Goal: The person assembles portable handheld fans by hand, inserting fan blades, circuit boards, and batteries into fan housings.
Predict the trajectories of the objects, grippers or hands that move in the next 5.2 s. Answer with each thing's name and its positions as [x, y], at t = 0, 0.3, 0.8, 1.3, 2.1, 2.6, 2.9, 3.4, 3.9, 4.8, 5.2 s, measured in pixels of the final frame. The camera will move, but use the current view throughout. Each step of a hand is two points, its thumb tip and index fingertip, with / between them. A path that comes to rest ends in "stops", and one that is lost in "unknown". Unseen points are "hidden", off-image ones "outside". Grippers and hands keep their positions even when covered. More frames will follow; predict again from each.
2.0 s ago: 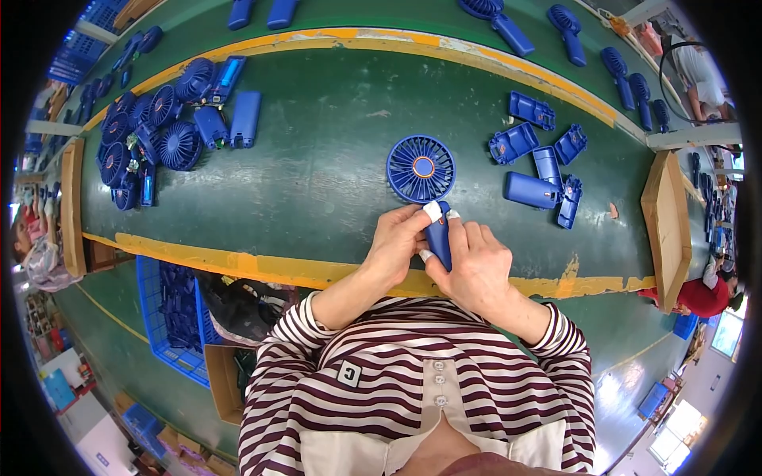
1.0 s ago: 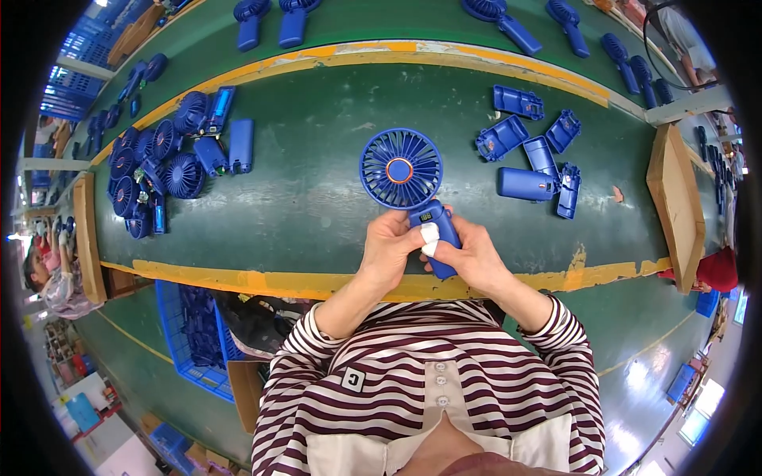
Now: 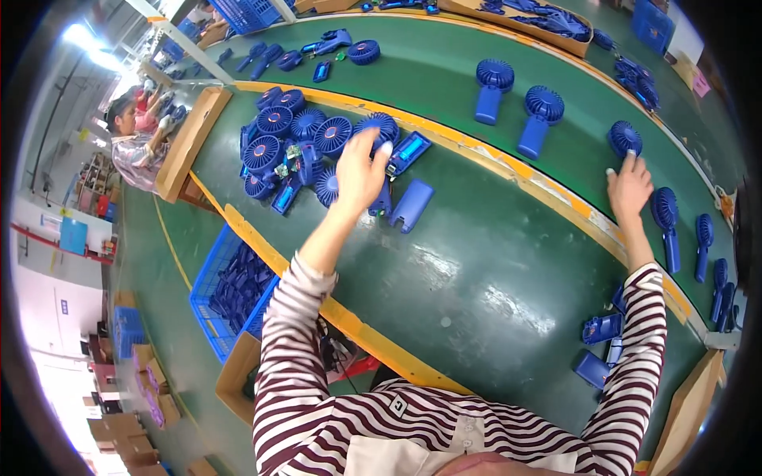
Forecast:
blue handheld fan: [626, 152] [694, 341] stops
blue fan with wired battery handle: [377, 133] [380, 136] [428, 188] [529, 300] [536, 394] [533, 394] [524, 390] [547, 386] [527, 370] [525, 348] [528, 358]
blue fan head with wired open casing: [333, 136] [330, 135] [368, 167] [403, 202] stops
blue fan head with green circuit board: [327, 186] [327, 186] [338, 212] [346, 217] stops
blue notched handle casing: [411, 206] [411, 206] [411, 269] [401, 284] stops
left hand: [386, 149]/[377, 132] [385, 118]/[374, 106] [434, 202]/[433, 155] [519, 325]/[544, 291] [461, 340]/[496, 327] [460, 371]/[477, 354] [466, 362]/[480, 337] [487, 371]/[498, 351] [499, 381]/[512, 366] [509, 344]/[512, 352] [511, 357]/[514, 364]
right hand: [614, 172]/[630, 154] [437, 195]/[438, 164] [440, 248]/[444, 221] [527, 309]/[551, 276] [555, 413]/[558, 401] [526, 405]/[568, 386] [516, 409]/[564, 379] [564, 390]/[578, 347] [544, 337]/[539, 320] [521, 377]/[531, 371] [518, 374]/[523, 369]

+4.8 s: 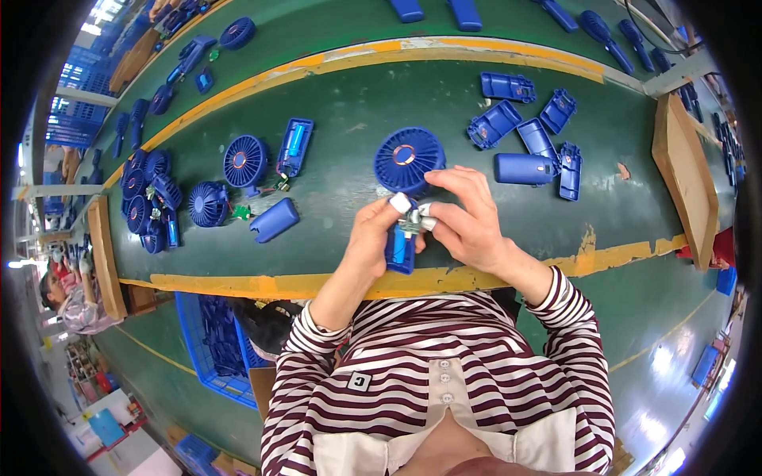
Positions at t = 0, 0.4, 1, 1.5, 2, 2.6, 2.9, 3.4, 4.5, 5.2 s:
blue fan with wired battery handle: [407, 188] [424, 196] [417, 182] [422, 185] [423, 188] [423, 187] [422, 189] [423, 191] [427, 194] [400, 173]
left hand: [401, 199]/[415, 205] [419, 210]/[430, 216] [412, 200]/[426, 196] [408, 189]/[426, 193] [407, 192]/[427, 193] [409, 194]/[424, 196] [408, 199]/[426, 201] [430, 217]/[435, 215] [421, 207]/[432, 212] [418, 193]/[422, 182]
right hand: [437, 221]/[436, 206] [431, 220]/[426, 211] [443, 230]/[440, 222] [452, 207]/[447, 197] [456, 202]/[446, 194] [456, 209]/[446, 198] [452, 221]/[445, 206] [446, 231]/[440, 214] [450, 222]/[447, 215] [432, 234]/[431, 216]

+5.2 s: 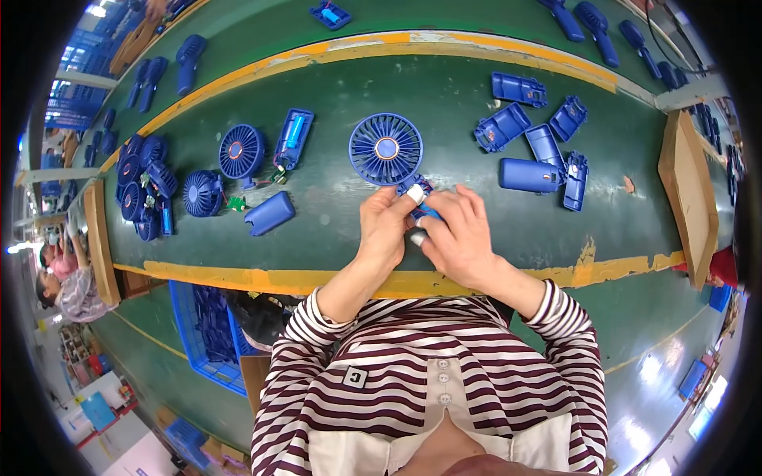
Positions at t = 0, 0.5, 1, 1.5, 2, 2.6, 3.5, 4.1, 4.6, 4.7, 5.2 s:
blue fan with wired battery handle: [396, 173] [405, 173] [435, 175] [418, 193] [427, 198] [404, 199] [400, 195] [404, 189] [410, 195] [408, 198] [438, 55]
blue handle front cover: [529, 175] [529, 175] [529, 175] [519, 182] [542, 190] [484, 243] [432, 230] [433, 231] [441, 233] [440, 234] [425, 136]
blue handle front cover: [544, 145] [544, 145] [544, 145] [530, 152] [517, 175] stops
blue handle front cover: [575, 181] [575, 181] [575, 181] [575, 181] [571, 174] [564, 169] stops
left hand: [414, 194]/[419, 182] [415, 195]/[417, 177] [414, 201]/[420, 190] [419, 209]/[426, 199] [421, 216]/[429, 207] [418, 204]/[432, 204] [405, 191]/[432, 198] [425, 203]/[433, 202] [434, 220]/[439, 198] [437, 228]/[440, 199] [415, 108]/[425, 96]
right hand: [427, 236]/[427, 219] [449, 212]/[459, 198] [486, 214]/[488, 178] [512, 224]/[502, 196] [529, 205]/[563, 183] [480, 268]/[504, 227] [433, 258]/[448, 213] [428, 252]/[447, 216] [429, 246]/[432, 232] [429, 247]/[431, 234] [457, 148]/[448, 137]

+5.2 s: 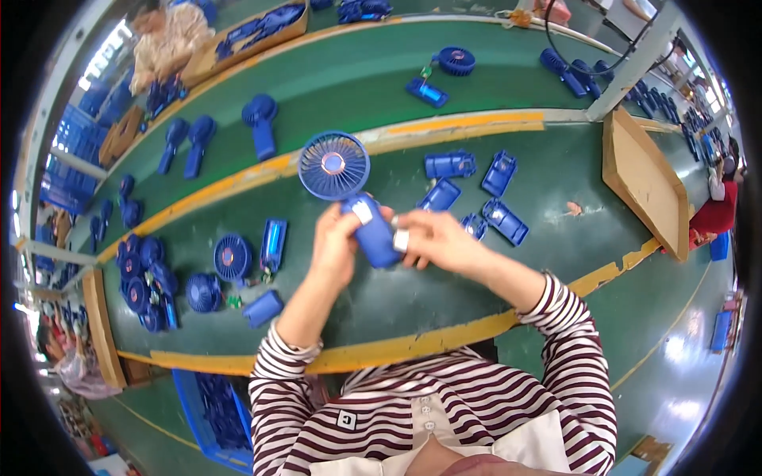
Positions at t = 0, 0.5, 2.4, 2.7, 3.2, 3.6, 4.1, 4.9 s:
blue fan with wired battery handle: [349, 193] [353, 70] [395, 119] stops
blue fan with wired battery handle: [448, 69] [476, 72] [423, 251] [420, 283] [399, 282] [373, 275] [402, 281] [394, 280]
left hand: [360, 212]/[369, 197] [363, 94]/[342, 84] [375, 314]/[385, 298] [379, 305]/[389, 295] [400, 314]/[403, 298] [373, 291]/[385, 293] [398, 299]/[408, 302] [388, 291]/[404, 296]
right hand: [400, 237]/[395, 226] [482, 62]/[507, 59] [447, 228]/[447, 203] [435, 255]/[431, 233] [401, 247]/[397, 233] [413, 266]/[414, 240] [399, 310]/[392, 304] [411, 316]/[405, 310]

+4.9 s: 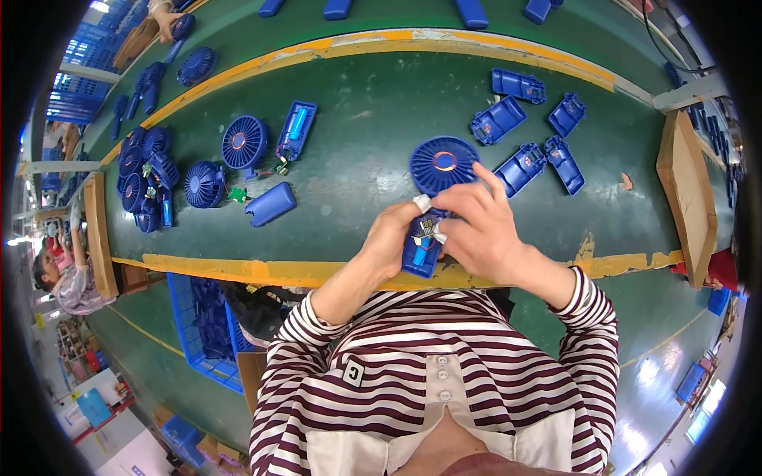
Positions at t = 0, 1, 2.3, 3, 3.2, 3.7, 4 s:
left hand: [427, 202]/[443, 213] [411, 190]/[432, 189] [418, 200]/[435, 203] [433, 215]/[440, 208] [432, 216]/[439, 208] [428, 231]/[442, 209] [432, 228]/[442, 210]
right hand: [451, 238]/[447, 228] [463, 203]/[454, 193] [455, 229]/[449, 210] [451, 230]/[447, 216] [452, 230]/[448, 214] [454, 227]/[449, 208] [455, 229]/[446, 207]

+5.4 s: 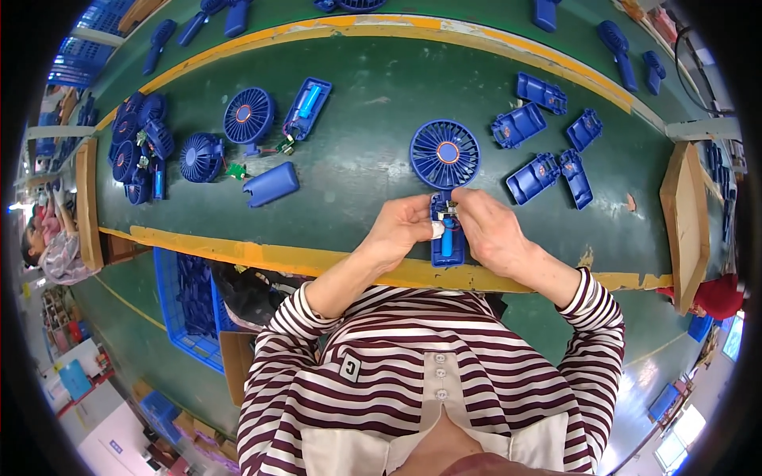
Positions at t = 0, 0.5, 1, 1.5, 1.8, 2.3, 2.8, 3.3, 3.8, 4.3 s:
blue fan with wired battery handle: [445, 183] [446, 183] [447, 182] [446, 182] [448, 181] [445, 184] [423, 165] [430, 168] [435, 179] [426, 167]
left hand: [441, 230]/[453, 206] [439, 234]/[453, 204] [449, 209]/[453, 204] [446, 203]/[452, 206] [441, 200]/[447, 205] [444, 203]/[449, 203] [433, 185]/[439, 178] [437, 195]/[439, 182] [437, 207]/[445, 197] [427, 195]/[433, 187]
right hand: [466, 226]/[461, 208] [466, 229]/[461, 207] [463, 230]/[458, 208] [464, 222]/[466, 215] [464, 214]/[466, 209] [462, 219]/[465, 214] [474, 230]/[477, 188] [466, 234]/[473, 188] [468, 248]/[457, 223] [474, 171]/[455, 148]

